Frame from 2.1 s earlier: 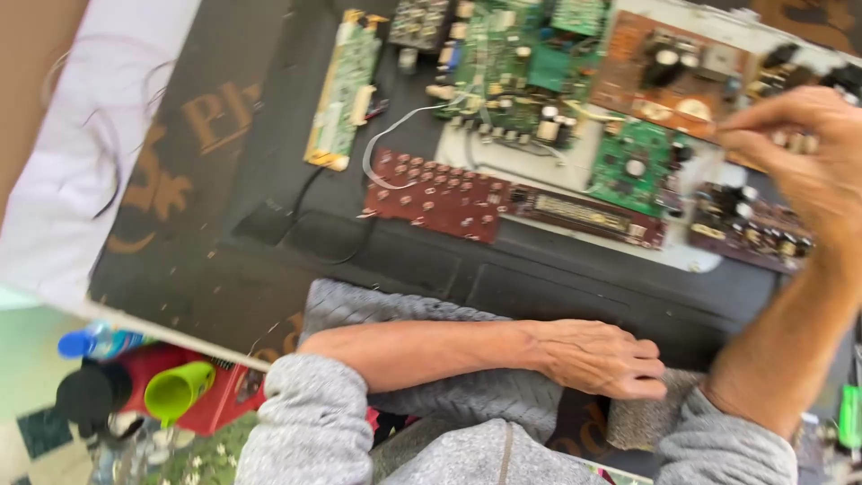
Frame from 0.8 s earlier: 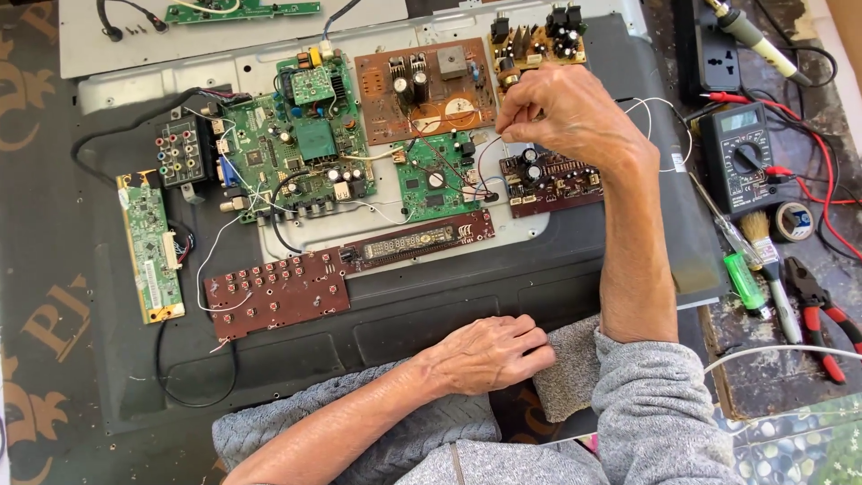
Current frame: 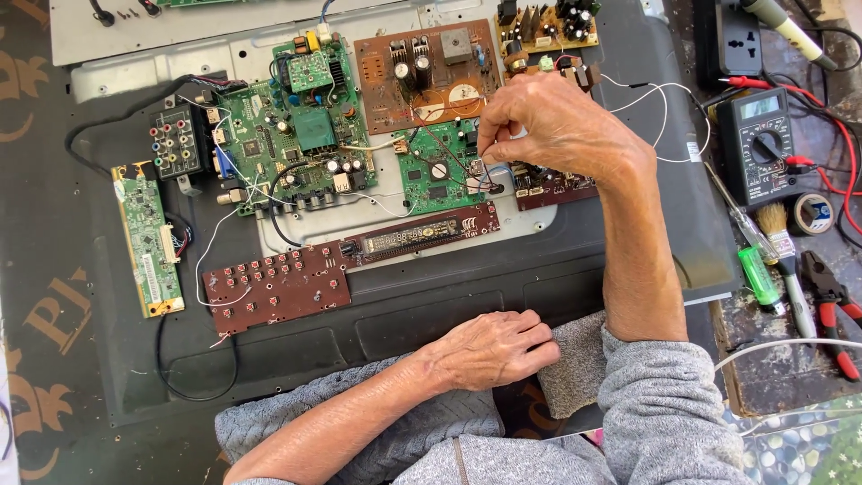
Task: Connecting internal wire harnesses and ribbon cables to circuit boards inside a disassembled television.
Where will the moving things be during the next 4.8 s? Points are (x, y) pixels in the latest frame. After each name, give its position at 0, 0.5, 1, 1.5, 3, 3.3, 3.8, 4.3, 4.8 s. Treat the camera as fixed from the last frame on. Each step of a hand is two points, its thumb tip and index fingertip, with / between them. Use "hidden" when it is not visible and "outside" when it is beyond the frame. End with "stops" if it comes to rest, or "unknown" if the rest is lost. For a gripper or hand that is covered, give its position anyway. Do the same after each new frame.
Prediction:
thin dark wire: (469, 172) (421, 160) (451, 159) (434, 155) (425, 128) (432, 125) (431, 127) (453, 129) (463, 116)
left hand: (534, 333)/(539, 350) (566, 380)/(549, 367) (441, 140)/(443, 143) (398, 107)/(402, 114) (411, 127)/(420, 112) (421, 139)/(425, 126) (419, 136)/(423, 121) (421, 139)/(431, 132) (408, 146)/(426, 145)
right hand: (487, 154)/(492, 159) (445, 156)/(459, 160) (448, 163)/(461, 162) (456, 153)/(463, 150) (449, 157)/(443, 153) (450, 156)/(449, 150) (446, 151)/(450, 152) (478, 123)/(477, 119) (498, 114)/(503, 112)

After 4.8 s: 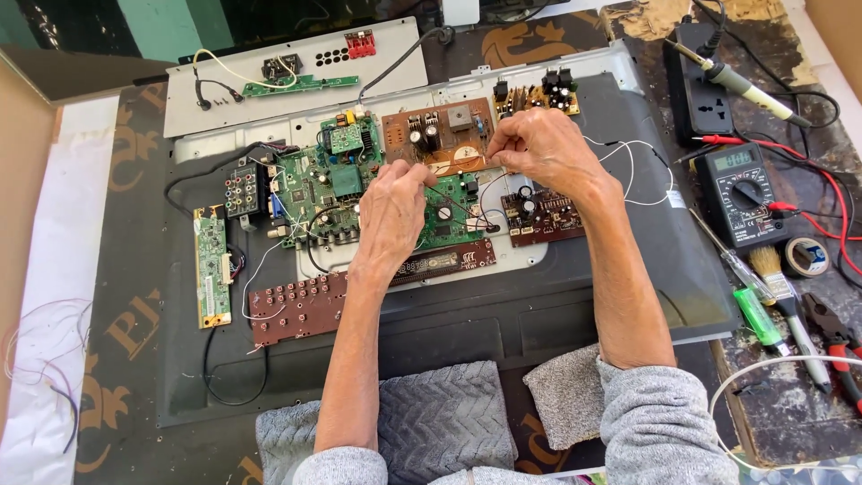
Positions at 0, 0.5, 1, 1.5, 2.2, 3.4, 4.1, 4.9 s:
thin dark wire: (461, 166) (471, 158) (483, 156) (465, 155) (437, 149) (386, 202) (390, 200) (394, 198)
left hand: (417, 190)/(431, 189) (420, 187)/(427, 175) (414, 182)/(425, 176) (391, 171)/(405, 169) (338, 162)/(352, 160) (350, 170)/(353, 176) (347, 175)/(352, 178) (353, 177)/(358, 182)
right hand: (488, 163)/(491, 162) (523, 132)/(519, 130) (540, 132)/(537, 131) (531, 134)/(529, 138) (517, 141)/(527, 140) (411, 231)/(423, 229) (425, 223)/(436, 230) (424, 227)/(438, 223)

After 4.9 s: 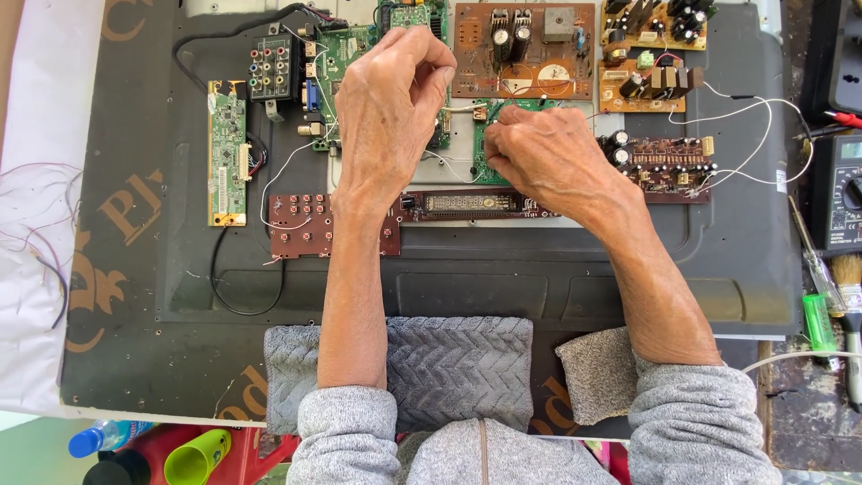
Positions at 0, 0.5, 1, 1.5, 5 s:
left hand: (433, 73)/(441, 81) (438, 72)/(446, 80) (440, 62)/(449, 74) (442, 228)/(466, 242) (434, 470)/(437, 478)
right hand: (487, 158)/(505, 156) (493, 149)/(503, 159) (494, 160)/(502, 162) (497, 152)/(506, 165) (505, 129)/(506, 162)

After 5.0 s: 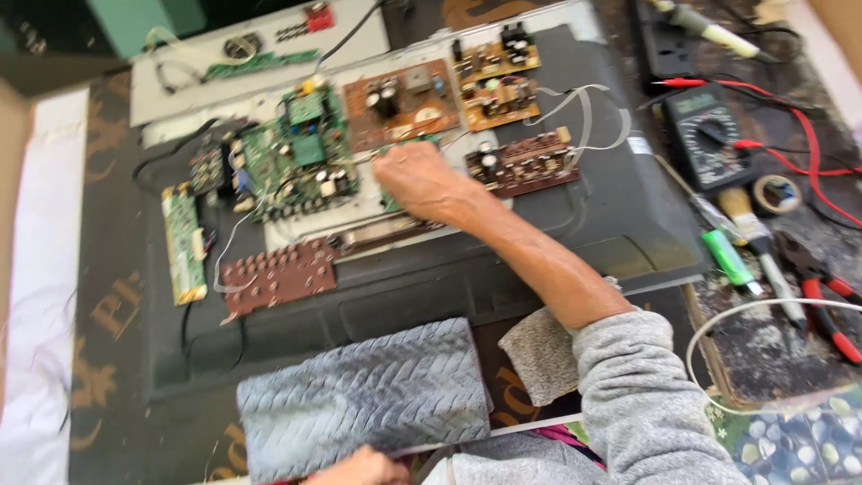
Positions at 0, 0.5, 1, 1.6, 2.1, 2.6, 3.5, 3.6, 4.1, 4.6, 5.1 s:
left hand: outside (347, 226)/(351, 234) (299, 145)/(314, 150) (357, 213)/(365, 195) (369, 214)/(371, 190) (370, 212)/(372, 192) (370, 211)/(374, 185) (375, 211)/(378, 178) stops
right hand: (393, 169)/(400, 193) (398, 183)/(406, 199) (406, 189)/(407, 198) (391, 197)/(391, 197) (392, 196)/(391, 195) (394, 193)/(389, 191) stops

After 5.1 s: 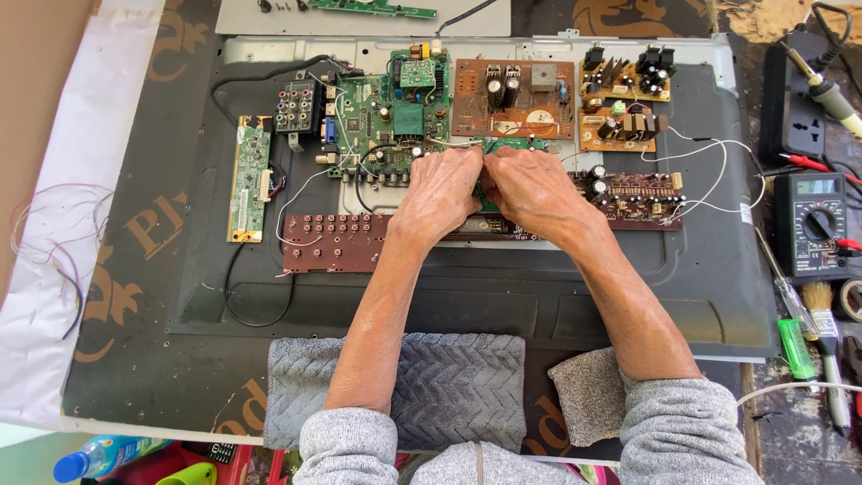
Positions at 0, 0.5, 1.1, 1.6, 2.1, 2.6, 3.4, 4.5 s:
right hand: (495, 189)/(497, 187) (501, 178)/(492, 185) (505, 177)/(491, 190) (494, 176)/(484, 188) (491, 176)/(482, 191) (485, 178)/(478, 190) (499, 175)/(484, 189) (507, 180)/(485, 187)

